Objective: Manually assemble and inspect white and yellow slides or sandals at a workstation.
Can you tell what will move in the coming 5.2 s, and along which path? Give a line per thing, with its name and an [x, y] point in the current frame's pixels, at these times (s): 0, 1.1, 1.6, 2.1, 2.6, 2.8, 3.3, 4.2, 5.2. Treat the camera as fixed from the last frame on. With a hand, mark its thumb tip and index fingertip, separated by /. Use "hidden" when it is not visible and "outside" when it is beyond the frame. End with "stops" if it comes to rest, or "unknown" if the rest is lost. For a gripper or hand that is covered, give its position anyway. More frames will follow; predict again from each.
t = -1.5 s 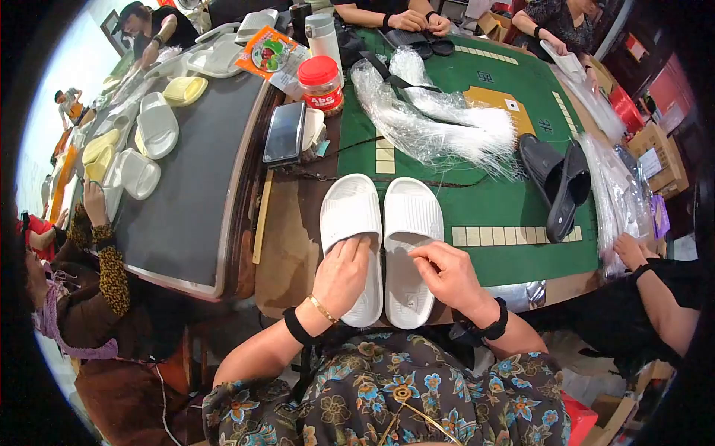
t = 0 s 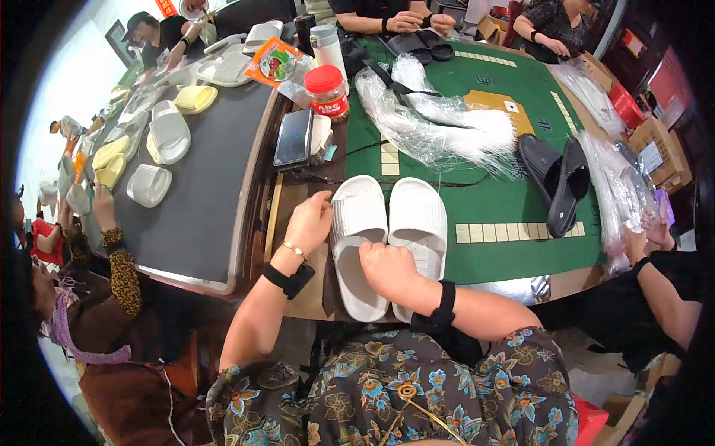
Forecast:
thin clear plastic tie: [344, 206] [348, 201] [347, 201] [347, 199] [385, 199] [400, 199] [435, 199] [376, 198] [378, 199]
left hand: [328, 210]/[328, 195] [329, 200]/[330, 197] [331, 203]/[330, 195] [334, 197]/[332, 201] [336, 195]/[336, 188] [338, 193]/[332, 187] [338, 188]/[331, 190] [366, 194]/[367, 194] [369, 199]/[369, 198]
right hand: [371, 260]/[374, 256] [368, 257]/[370, 253] [361, 257]/[365, 254] [364, 247]/[366, 241] [359, 246]/[361, 249] [363, 246]/[364, 248] [454, 189]/[459, 189] [385, 199]/[387, 199] [385, 200]/[387, 200]

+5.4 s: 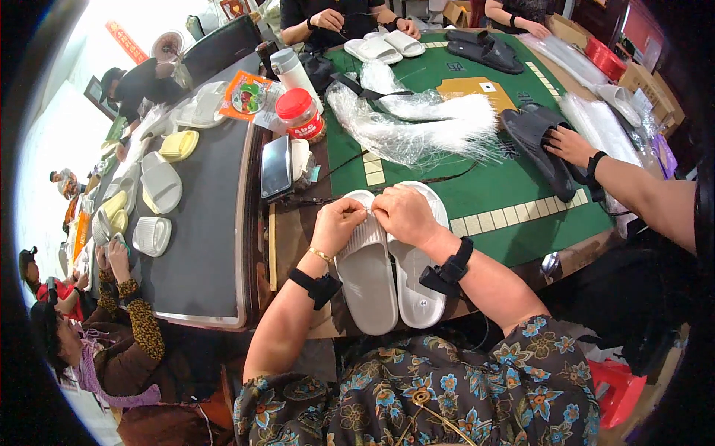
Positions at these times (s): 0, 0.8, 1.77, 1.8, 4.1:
white left-foot slide: [365, 264] [365, 264] [365, 264] [365, 264] [381, 249]
white right-foot slide: [420, 258] [420, 258] [420, 258] [420, 258] [464, 214]
thin clear plastic tie: [370, 210] [371, 210] [380, 208] [379, 209] [416, 177]
left hand: [363, 214]/[362, 213] [365, 216]/[363, 213] [376, 211]/[371, 209] [376, 212]/[371, 209] [138, 235]/[142, 229]
right hand: [377, 211]/[380, 212] [378, 212]/[381, 213] [385, 210]/[386, 209] [384, 211]/[387, 210] [492, 196]/[481, 166]

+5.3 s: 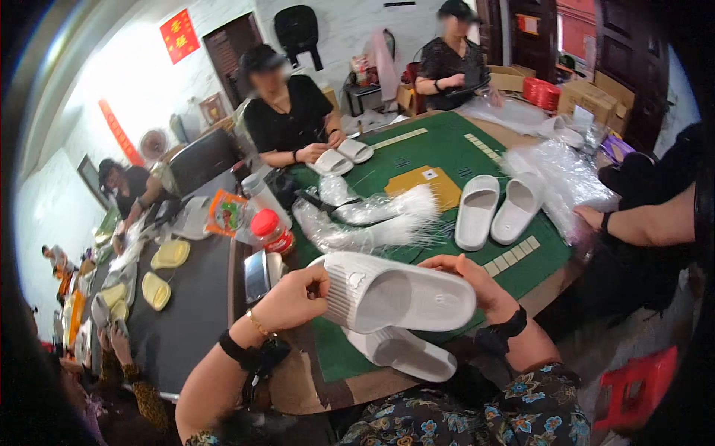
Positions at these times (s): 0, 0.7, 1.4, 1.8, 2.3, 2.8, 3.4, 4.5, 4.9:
white left-foot slide: [400, 350] [392, 339] [342, 342] stops
white right-foot slide: [393, 293] [419, 302] [384, 330] stops
thin clear plastic tie: hidden hidden hidden hidden hidden [405, 304] [382, 316] [299, 316] [344, 342]
left hand: [325, 303]/[321, 295] [381, 357]/[357, 324] [331, 343]/[323, 319] [333, 353]/[321, 328] [333, 359]/[322, 337] [344, 354]/[337, 334] [376, 321]/[379, 309] [329, 348]/[335, 352] [357, 356]/[360, 358]
right hand: [452, 256]/[422, 263] [456, 317]/[447, 294] [418, 343]/[423, 333] [406, 267]/[405, 254] [406, 273]/[409, 273] [420, 300]/[420, 301] [390, 323]/[391, 322] [384, 255]/[371, 249] [370, 342]/[350, 330]

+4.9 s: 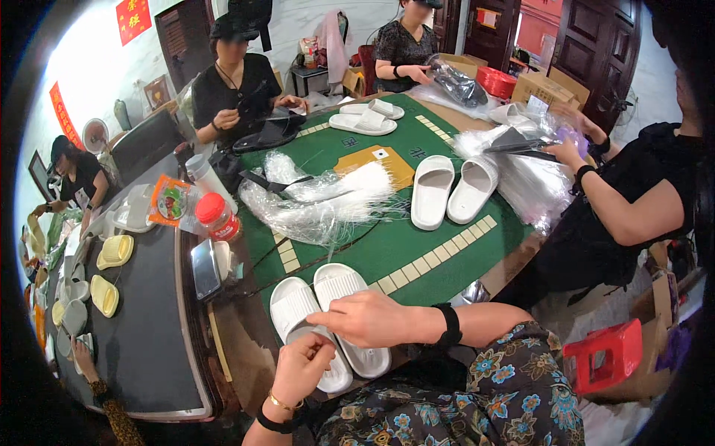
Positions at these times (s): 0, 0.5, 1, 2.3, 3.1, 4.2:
thin clear plastic tie: [311, 332] [342, 348] [369, 391] [353, 260] [304, 271] [305, 293]
left hand: [327, 346]/[329, 347] [318, 362]/[320, 349] [351, 413]/[353, 405] [282, 314]/[275, 307] [284, 282]/[283, 280] [298, 294]/[298, 294]
right hand: [339, 330]/[316, 318] [369, 339]/[369, 336] [386, 383]/[387, 379] [375, 264]/[372, 257] [327, 261]/[330, 260] [311, 291]/[313, 290]

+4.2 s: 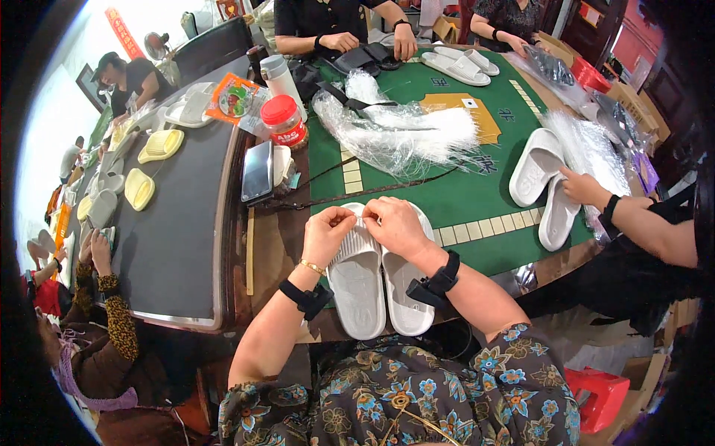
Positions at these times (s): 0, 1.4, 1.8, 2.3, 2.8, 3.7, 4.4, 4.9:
white left-foot slide: [356, 273] [356, 273] [356, 273] [356, 273] [356, 273] [464, 208] [499, 179] [494, 179]
white right-foot slide: [407, 271] [407, 271] [407, 271] [407, 271] [407, 269] [496, 189] [525, 171] [525, 171]
white left-foot slide: hidden hidden hidden [140, 198] [140, 198] [140, 198] [139, 201] [134, 211]
white right-foot slide: hidden hidden hidden [99, 232] [99, 232] [126, 234] [140, 245] [158, 256]
thin clear plastic tie: [360, 219] [376, 214] [378, 208] [363, 219] [373, 213] hidden hidden hidden
left hand: [352, 218]/[351, 217] [369, 215]/[366, 214] [373, 212]/[369, 211] [358, 226]/[355, 222] [321, 230]/[321, 223] [140, 223]/[122, 223] [142, 221]/[126, 212] [151, 229]/[149, 223]
right hand: [367, 218]/[369, 217] [381, 212]/[384, 211] [384, 209]/[385, 206] [368, 222]/[368, 220] [376, 241]/[383, 239] [496, 189]/[501, 194] [522, 225]/[526, 226] [485, 217]/[488, 220]

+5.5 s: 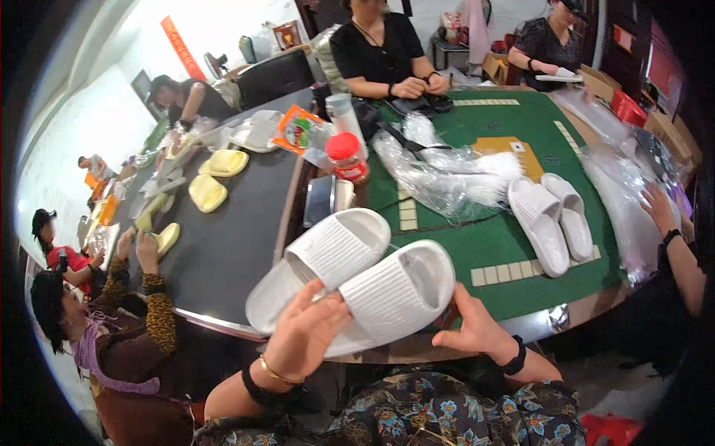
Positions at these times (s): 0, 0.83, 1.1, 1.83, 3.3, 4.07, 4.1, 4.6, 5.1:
white left-foot slide: [317, 265] [396, 297] stops
white right-foot slide: [385, 299] [446, 296] stops
thin clear plastic tie: hidden hidden hidden [453, 257] [422, 314] [425, 322] [426, 326] [414, 373] [417, 348]
left hand: [334, 302]/[337, 275] [374, 316]/[359, 285] [369, 319]/[360, 294] [436, 280]/[443, 259] [399, 325]/[399, 321] [393, 328]/[399, 318] [395, 329]/[401, 320] [385, 375]/[389, 369] [387, 355]/[393, 347]
right hand: [431, 336]/[436, 283] [470, 275]/[473, 259] [474, 234]/[474, 227] [463, 263]/[464, 261] [476, 241]/[467, 230] [445, 333]/[448, 326] [446, 336]/[449, 328] [435, 376]/[438, 371] [439, 352]/[444, 349]

